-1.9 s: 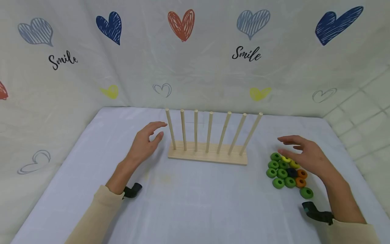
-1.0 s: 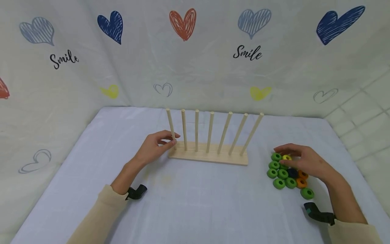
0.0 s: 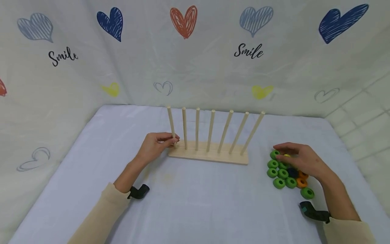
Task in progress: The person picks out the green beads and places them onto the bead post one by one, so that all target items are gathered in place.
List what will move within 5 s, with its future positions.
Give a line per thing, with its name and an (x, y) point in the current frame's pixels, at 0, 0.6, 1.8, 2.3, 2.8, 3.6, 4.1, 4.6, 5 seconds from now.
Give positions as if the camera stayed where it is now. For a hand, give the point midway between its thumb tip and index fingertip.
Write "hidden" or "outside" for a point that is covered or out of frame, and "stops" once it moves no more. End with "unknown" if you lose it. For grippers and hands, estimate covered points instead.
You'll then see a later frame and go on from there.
green wooden bead: (275, 155) (279, 139) (282, 115) (280, 108) (273, 107) (254, 108) (245, 108) (237, 108) (233, 109)
right hand: (281, 153) (284, 139) (285, 117) (285, 109) (278, 108) (259, 108) (250, 107) (241, 108) (238, 109)

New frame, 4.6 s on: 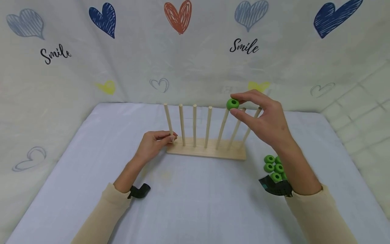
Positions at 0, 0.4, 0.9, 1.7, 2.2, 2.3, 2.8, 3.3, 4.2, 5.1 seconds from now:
green wooden bead: (233, 104) (229, 105) (228, 106) (217, 146) stops
right hand: (237, 104) (233, 106) (233, 106) (237, 107) (250, 108) (251, 110) (263, 113) (265, 125) (275, 147) (276, 157)

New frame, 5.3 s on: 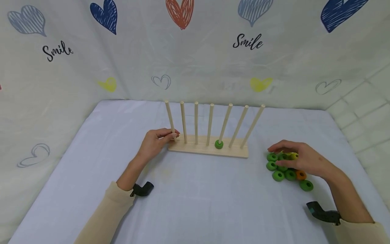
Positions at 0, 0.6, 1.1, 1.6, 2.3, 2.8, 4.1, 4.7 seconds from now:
green wooden bead: (272, 157) (272, 157) (272, 157) (272, 156) (271, 148) (268, 155) (265, 156) (267, 151)
right hand: (277, 158) (279, 154) (276, 158) (275, 157) (276, 148) (276, 150) (270, 157) (272, 153)

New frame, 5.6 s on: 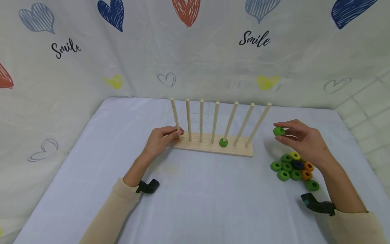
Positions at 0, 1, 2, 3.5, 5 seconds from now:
green wooden bead: (279, 131) (285, 113) (283, 93) (248, 98) (225, 139)
right hand: (282, 133) (291, 113) (289, 93) (256, 97) (246, 101)

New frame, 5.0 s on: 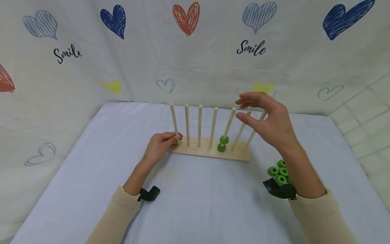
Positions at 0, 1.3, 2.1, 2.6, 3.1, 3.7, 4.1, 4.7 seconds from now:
right hand: (243, 106) (271, 112) (276, 140) (277, 158) (279, 166) (278, 172) (276, 172) (276, 168)

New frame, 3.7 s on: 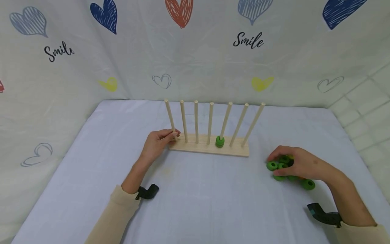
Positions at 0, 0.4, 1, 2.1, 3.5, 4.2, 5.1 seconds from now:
green wooden bead: (272, 165) (272, 166) (271, 163) (278, 126) (269, 101) (251, 99) (233, 101)
right hand: (276, 168) (275, 168) (274, 163) (283, 127) (277, 101) (260, 97) (241, 99)

